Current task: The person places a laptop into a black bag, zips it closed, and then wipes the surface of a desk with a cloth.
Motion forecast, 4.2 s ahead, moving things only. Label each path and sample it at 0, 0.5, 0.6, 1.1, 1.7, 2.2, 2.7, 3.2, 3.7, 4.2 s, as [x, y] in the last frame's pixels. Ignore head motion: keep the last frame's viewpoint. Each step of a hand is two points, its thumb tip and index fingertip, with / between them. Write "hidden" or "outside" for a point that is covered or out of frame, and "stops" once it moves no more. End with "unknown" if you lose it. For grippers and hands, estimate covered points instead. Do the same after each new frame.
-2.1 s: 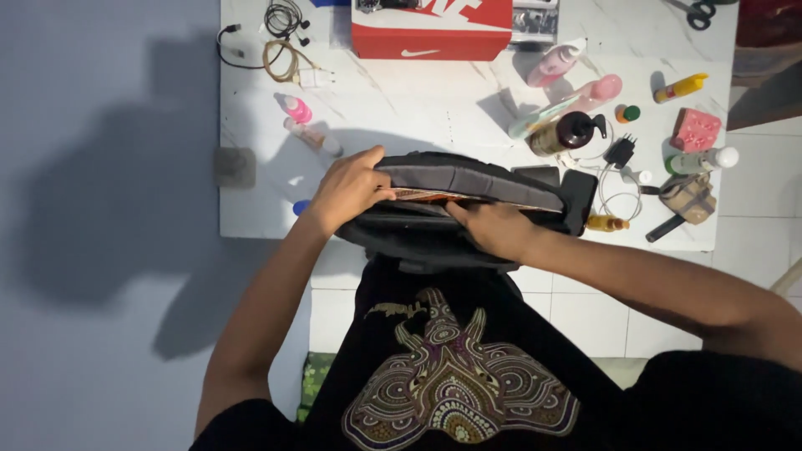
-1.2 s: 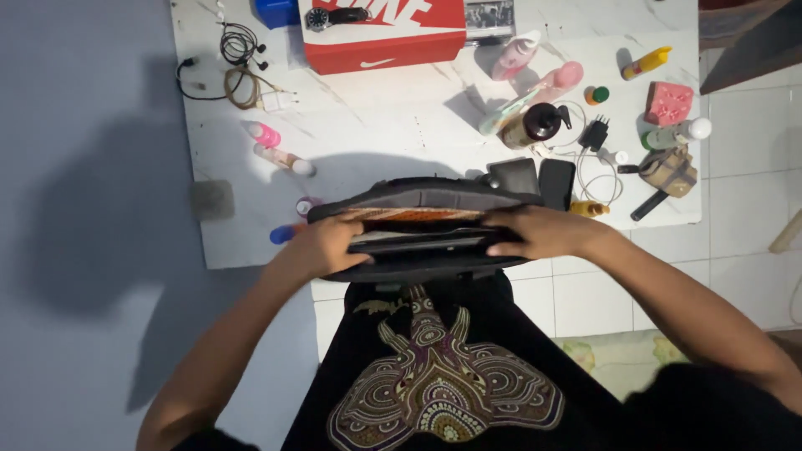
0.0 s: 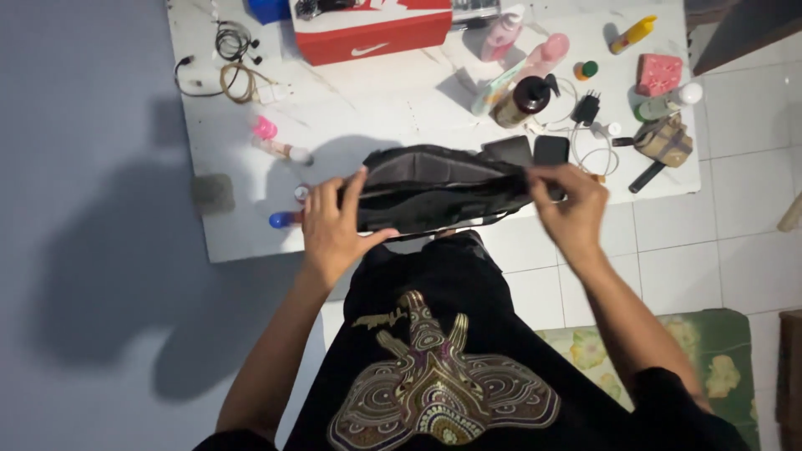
black laptop bag: [439, 194] [404, 196] [408, 196] [395, 196] [409, 191] [411, 190] [429, 184] [431, 180] [428, 186] [420, 190]
left hand: [397, 233]/[361, 171] [472, 175]/[470, 168] [464, 173]/[458, 169] [299, 198]/[300, 212] [361, 174]/[338, 194] [414, 241]/[405, 157] [444, 196]/[430, 165] [440, 186]/[426, 158] [448, 198]/[439, 181] [420, 156]/[408, 135]
right hand: [529, 179]/[526, 171] [474, 203]/[485, 157] [479, 193]/[475, 168] [478, 176]/[474, 172] [455, 218]/[449, 211] [440, 168]/[445, 160] [432, 244]/[435, 246] [436, 275]/[443, 279] [435, 199]/[426, 209] [429, 225]/[457, 214]

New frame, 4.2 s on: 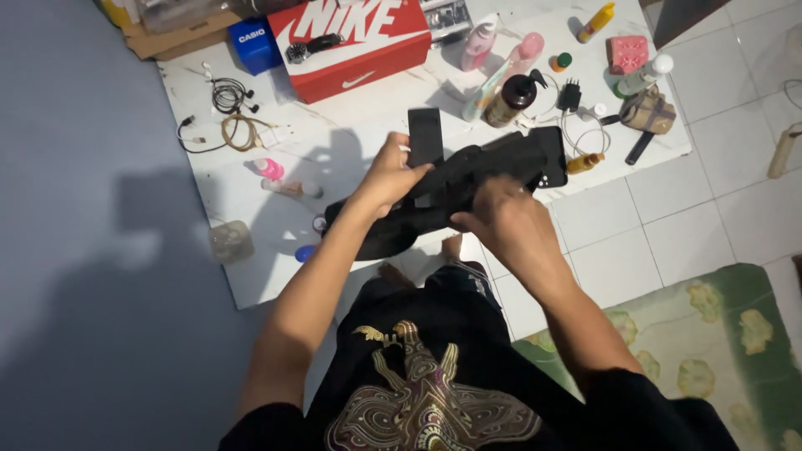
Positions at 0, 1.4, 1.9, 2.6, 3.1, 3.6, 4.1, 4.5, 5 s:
black laptop bag: [439, 195] [421, 213] [450, 293] [412, 380] [361, 349] [343, 349] [349, 357] stops
left hand: [430, 165]/[415, 148] [430, 219]/[436, 204] [577, 440]/[523, 416] [425, 430]/[414, 428] [374, 374]/[365, 375] [335, 381]/[329, 387] [362, 397]/[359, 398] [427, 403]/[426, 401] [403, 242]/[395, 237]
right hand: [456, 224]/[480, 209] [431, 228]/[445, 212] [551, 387]/[521, 383] [419, 418]/[425, 417] [362, 361]/[367, 360] [321, 371]/[328, 362] [338, 372]/[341, 373] [434, 301]/[425, 291] [495, 217]/[490, 199]

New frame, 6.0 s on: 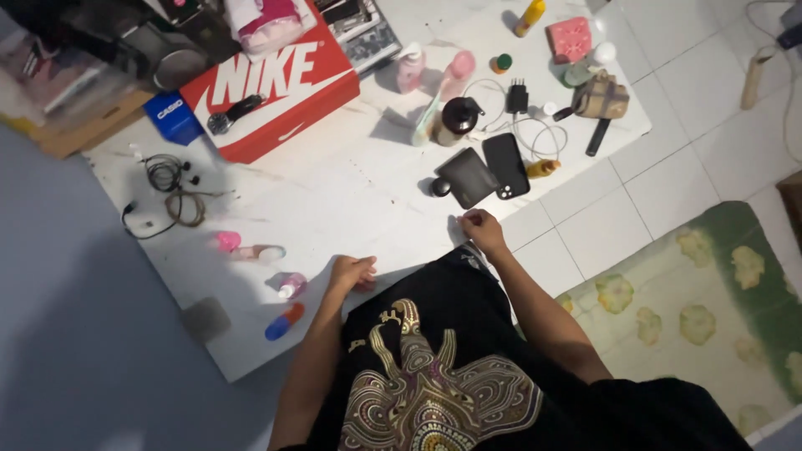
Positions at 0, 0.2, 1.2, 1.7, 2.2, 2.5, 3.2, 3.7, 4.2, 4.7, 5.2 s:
dark leather wallet: [467, 177] [468, 176] [384, 233] [360, 242] [363, 239] [369, 239] [361, 245] stops
black smartphone: [506, 165] [506, 165] [506, 165] [507, 161] [503, 181] [399, 190] [345, 187] stops
small amber bottle: [543, 168] [543, 168] [543, 168] [543, 168] [543, 168] [543, 168] [543, 168] [524, 173] [506, 169] stops
small white scrap: hidden hidden hidden hidden hidden hidden [481, 135] [481, 135] [481, 135] [479, 133] [654, 115]
left hand: [376, 259]/[374, 271] [379, 261]/[378, 272] [375, 234]/[365, 230] [357, 240]/[342, 244] [361, 240]/[335, 244] [364, 239]/[341, 230] [361, 244]/[333, 245] [360, 242]/[335, 253] [358, 246]/[336, 262] [358, 247]/[339, 263] [356, 243]/[345, 256]
right hand: [458, 219]/[463, 215] [474, 193]/[468, 206] [417, 236]/[415, 234] [488, 187]/[489, 178] [505, 214]/[508, 216] [427, 211]/[424, 208] [513, 172]/[510, 156] [532, 177]/[529, 169] [498, 149]/[492, 141] [481, 142]/[480, 138] [639, 128]/[639, 131]

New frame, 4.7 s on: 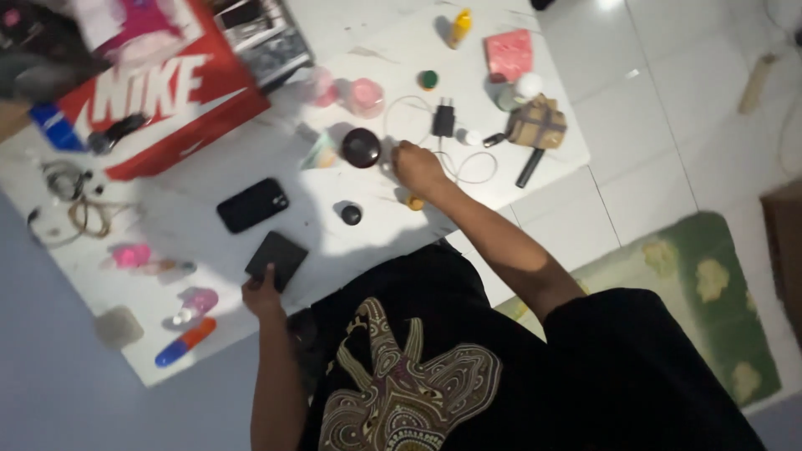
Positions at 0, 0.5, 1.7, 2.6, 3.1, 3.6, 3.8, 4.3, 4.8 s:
tan plaid cloth: [536, 124] [536, 124] [347, 243] [392, 243] [384, 213] [309, 235] [281, 256] [256, 264] [251, 219]
mint green tube: [321, 152] [321, 152] [321, 152] [321, 152] [291, 183] [269, 240] [244, 228] [235, 223] [230, 241]
small white scrap: [391, 160] [582, 155] [548, 173] stops
left hand: [273, 262]/[256, 275] [267, 260]/[260, 270] [305, 239]/[321, 238] [325, 206]/[297, 190] [285, 174]/[275, 167] [259, 238]/[243, 215] [234, 245]/[232, 209] [216, 239]/[261, 205] [201, 235]/[237, 217]
right hand: [397, 167]/[398, 162] [574, 161]/[574, 163] [336, 224]/[327, 222] [373, 246]/[370, 240] [381, 219]/[375, 217] [268, 279]/[278, 232] [261, 308]/[239, 274] [234, 317]/[216, 277] [221, 278]/[213, 231]

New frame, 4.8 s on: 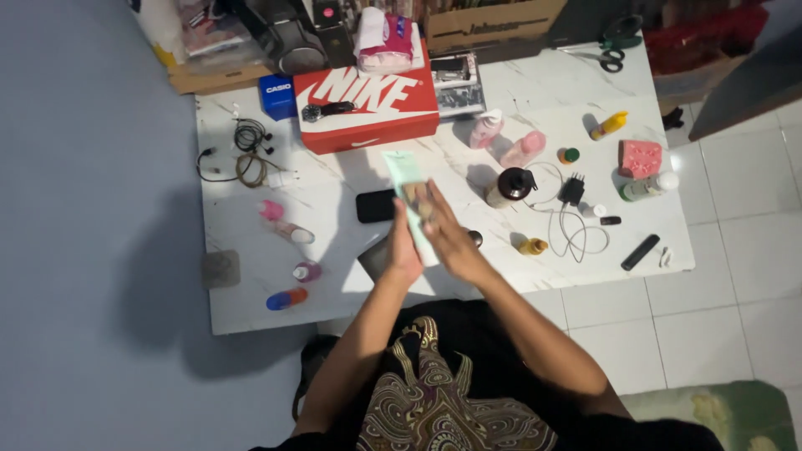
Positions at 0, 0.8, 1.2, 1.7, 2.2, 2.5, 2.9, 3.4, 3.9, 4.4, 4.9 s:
tan plaid cloth: [420, 200] [412, 227] [423, 181] [431, 174] [443, 189] [455, 187] [466, 187] [450, 197] [448, 239] [449, 221] [451, 228]
mint green tube: [411, 207] [391, 187] [421, 212] [428, 231] [423, 236] [424, 235] [428, 221] [423, 203] [455, 210] [416, 199] [432, 213]
left hand: [394, 193]/[420, 192] [378, 187]/[372, 174] [423, 195]/[427, 187] [437, 213]/[442, 210] [440, 246]/[438, 228] [436, 248]/[436, 234] [437, 225]/[438, 224] [426, 195]/[414, 182] [446, 203]/[447, 184] [434, 203]/[426, 185] [453, 214]/[443, 191]
right hand: [424, 223]/[416, 190] [419, 254]/[411, 218] [429, 200]/[430, 164] [434, 197]/[432, 162] [434, 201]/[439, 164] [453, 188]/[443, 183] [481, 174]/[454, 170] [446, 186]/[431, 191] [458, 208]/[438, 211] [466, 210]/[441, 204] [459, 216]/[444, 211]

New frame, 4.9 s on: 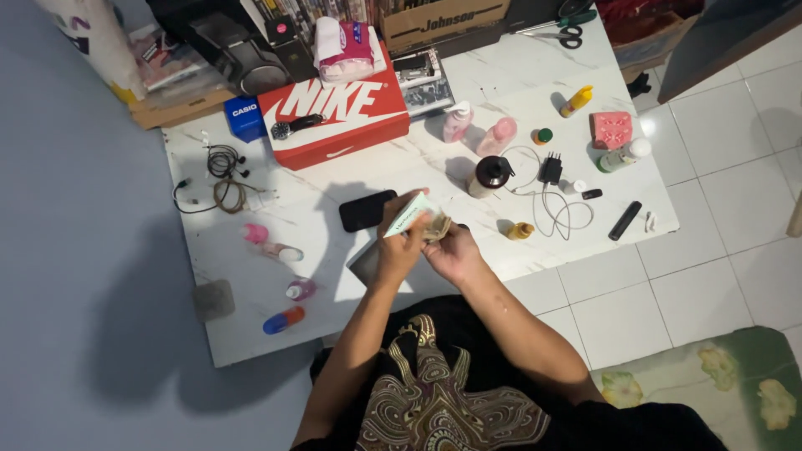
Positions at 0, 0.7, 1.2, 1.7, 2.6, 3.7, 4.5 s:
tan plaid cloth: [435, 227] [442, 232] [475, 237] [530, 236] [591, 89] [555, 99] [505, 102]
mint green tube: [409, 215] [410, 202] [421, 186] [401, 182] stops
pale pink bottle with round cap: [497, 137] [497, 137] [497, 137] [497, 137] [492, 140] [462, 146] [449, 166]
yellow spray bottle: [576, 101] [576, 101] [576, 101] [576, 101] [573, 104] hidden [574, 164]
left hand: [430, 213]/[417, 193] [421, 201]/[413, 182] [426, 190]/[420, 174] [412, 190]/[382, 166] [497, 148]/[492, 131] [476, 138]/[453, 121] [457, 220]/[454, 213]
right hand: [441, 214]/[425, 211] [460, 226]/[441, 221] [497, 236]/[486, 226] [562, 227]/[542, 220] [584, 101]/[587, 91] [562, 103]/[560, 84] [502, 117]/[498, 108]

